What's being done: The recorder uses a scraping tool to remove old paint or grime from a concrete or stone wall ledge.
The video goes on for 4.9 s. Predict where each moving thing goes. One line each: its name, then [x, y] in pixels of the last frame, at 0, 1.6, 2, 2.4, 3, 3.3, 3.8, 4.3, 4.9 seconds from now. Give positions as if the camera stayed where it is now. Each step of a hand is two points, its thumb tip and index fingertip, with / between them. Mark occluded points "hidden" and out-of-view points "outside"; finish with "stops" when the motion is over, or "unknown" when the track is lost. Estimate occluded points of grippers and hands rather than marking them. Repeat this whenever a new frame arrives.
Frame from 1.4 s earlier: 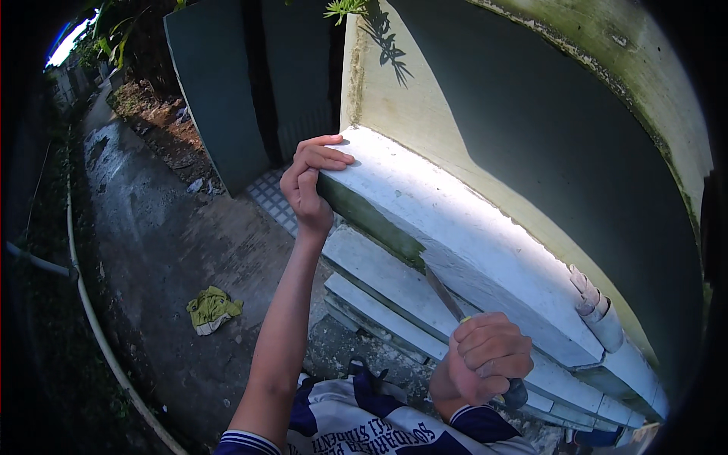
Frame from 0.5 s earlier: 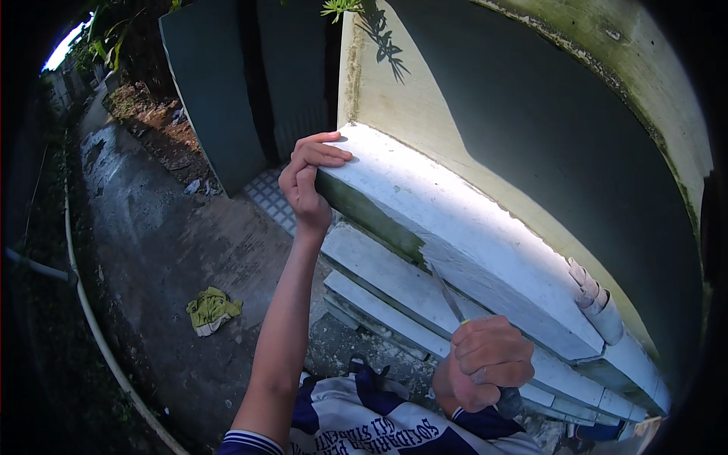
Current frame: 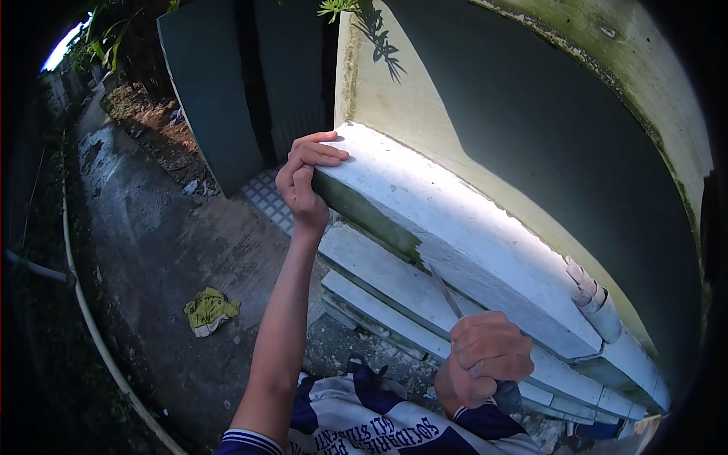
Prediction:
metal scraper with grey and yellow handle: [464, 322] [464, 328] [448, 305] [455, 317] [448, 316] [448, 319] [459, 339] [430, 303] [442, 322]
right hand: [472, 392]/[472, 365] [476, 411]/[477, 377] [462, 379]/[466, 360] [465, 380]/[465, 357] [463, 390]/[465, 370] [459, 375]/[460, 359] [457, 409]/[455, 382] [428, 375]/[436, 353] [429, 378]/[433, 356]

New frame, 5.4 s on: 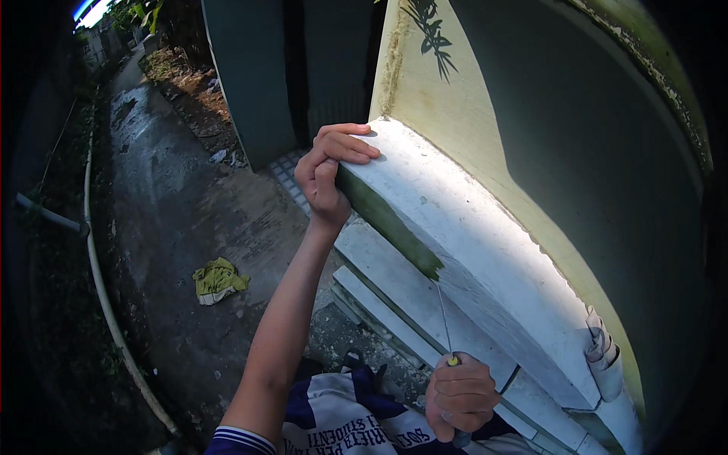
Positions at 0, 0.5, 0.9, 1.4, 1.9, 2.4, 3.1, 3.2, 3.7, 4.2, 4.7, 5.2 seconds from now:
metal scraper with grey and yellow handle: [453, 358] [431, 319] [469, 362] [464, 368] [468, 362] [470, 366] [455, 356] [453, 356] [437, 350] [424, 373] [449, 374] [453, 355]
left hand: [334, 160]/[361, 163] [341, 152]/[366, 150] [337, 157]/[361, 158] [342, 157]/[367, 159] [337, 160]/[361, 161] [331, 158]/[357, 159] [337, 161]/[365, 163] [339, 161]/[363, 162] [331, 169]/[355, 166] [344, 171]/[368, 164] stops
right hand: [423, 416]/[434, 396] [405, 372]/[424, 351] [442, 425]/[462, 413] [426, 426]/[442, 409] [457, 418]/[460, 404] [466, 415]/[462, 390] [446, 411]/[445, 399] [447, 414]/[443, 401] [437, 397]/[434, 393] [407, 418]/[410, 407] [441, 437]/[437, 415] [451, 443]/[449, 407]

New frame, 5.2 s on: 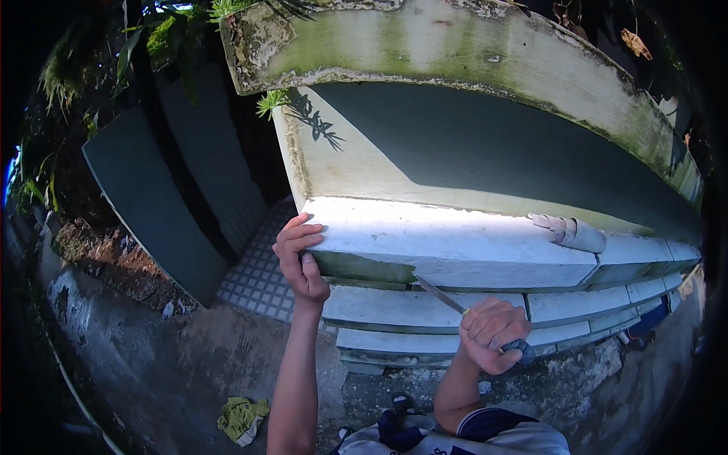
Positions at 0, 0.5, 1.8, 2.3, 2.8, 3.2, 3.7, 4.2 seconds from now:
metal scraper with grey and yellow handle: [466, 313] [442, 326] [472, 305] [487, 318] [472, 310] [476, 305] [473, 307] [478, 329]
left hand: [311, 253]/[317, 240] [297, 259]/[307, 245] [307, 248]/[317, 241] stops
right hand: [517, 358]/[495, 345] [496, 373]/[471, 356] [524, 346]/[504, 337] [539, 363]/[519, 350] [511, 352]/[497, 343] [528, 347]/[506, 338] [516, 343]/[501, 336] [504, 368]/[496, 362]

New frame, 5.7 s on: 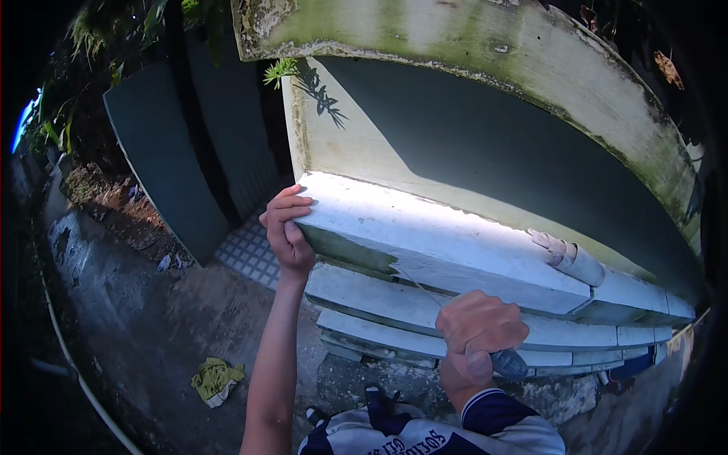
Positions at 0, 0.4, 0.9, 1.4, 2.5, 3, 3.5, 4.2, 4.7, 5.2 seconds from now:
metal scraper with grey and yellow handle: [455, 317] [421, 309] [448, 302] [448, 303] [418, 289] [436, 324] [457, 308] [433, 274] [434, 300] [439, 288]
right hand: [476, 363]/[470, 354] [421, 331]/[429, 335] [434, 338]/[447, 335] [429, 345]/[454, 348] [400, 304]/[421, 314] [422, 335]/[455, 313] [434, 311]/[451, 300] [408, 242]/[441, 235] [404, 266]/[436, 272] [440, 264]/[477, 274]

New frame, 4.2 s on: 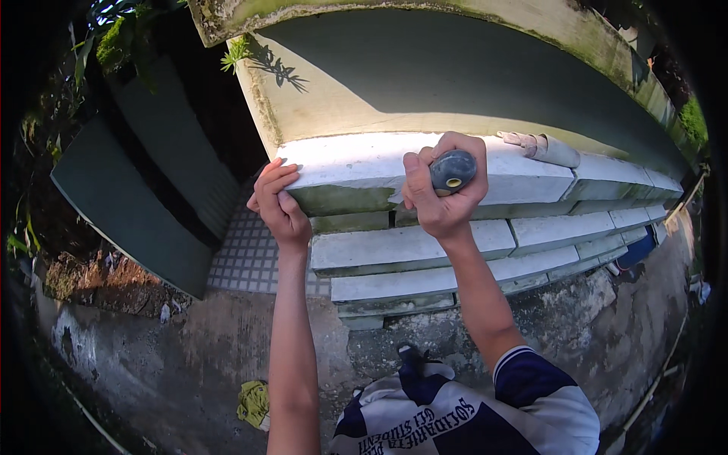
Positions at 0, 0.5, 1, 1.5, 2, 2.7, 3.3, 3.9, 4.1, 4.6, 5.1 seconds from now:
metal scraper with grey and yellow handle: [435, 184] [445, 207] [445, 194] [445, 202] [461, 202] [458, 214] [453, 219] [457, 218] [435, 210] [450, 202] [459, 212]
right hand: [402, 165]/[430, 148] [406, 188]/[437, 181] [438, 174]/[473, 169] [429, 187]/[460, 181] [452, 184]/[487, 180] [435, 197]/[466, 189] [428, 203]/[450, 215] [430, 205]/[461, 198] [416, 199]/[445, 193] [441, 189]/[475, 183] [433, 197]/[463, 190]

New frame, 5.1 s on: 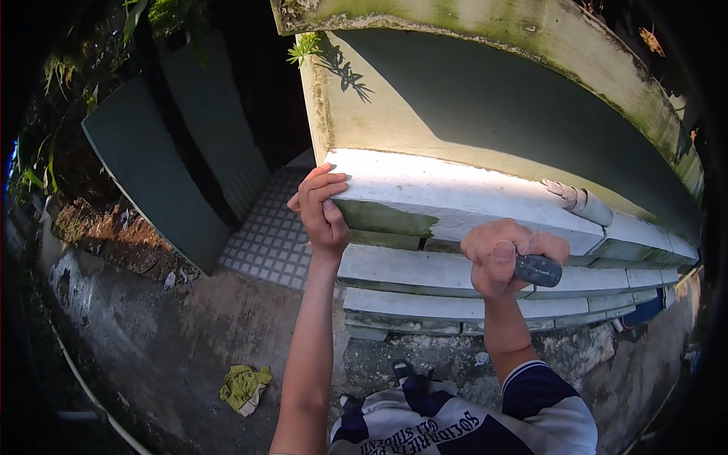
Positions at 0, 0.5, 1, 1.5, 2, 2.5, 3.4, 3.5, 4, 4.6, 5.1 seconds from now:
metal scraper with grey and yellow handle: [500, 256] [470, 256] [458, 237] [491, 263] [477, 266] [473, 242] [490, 259] [485, 249] [483, 268] [487, 266] [478, 268]
right hand: [479, 238]/[507, 236] [447, 239]/[466, 248] [454, 235]/[478, 240] [486, 261]/[514, 261] [459, 252]/[477, 260] [468, 230]/[493, 229] [464, 240]/[479, 250] [463, 252]/[480, 257] [466, 258]/[486, 272] [472, 262]/[490, 261] [459, 251]/[478, 268]

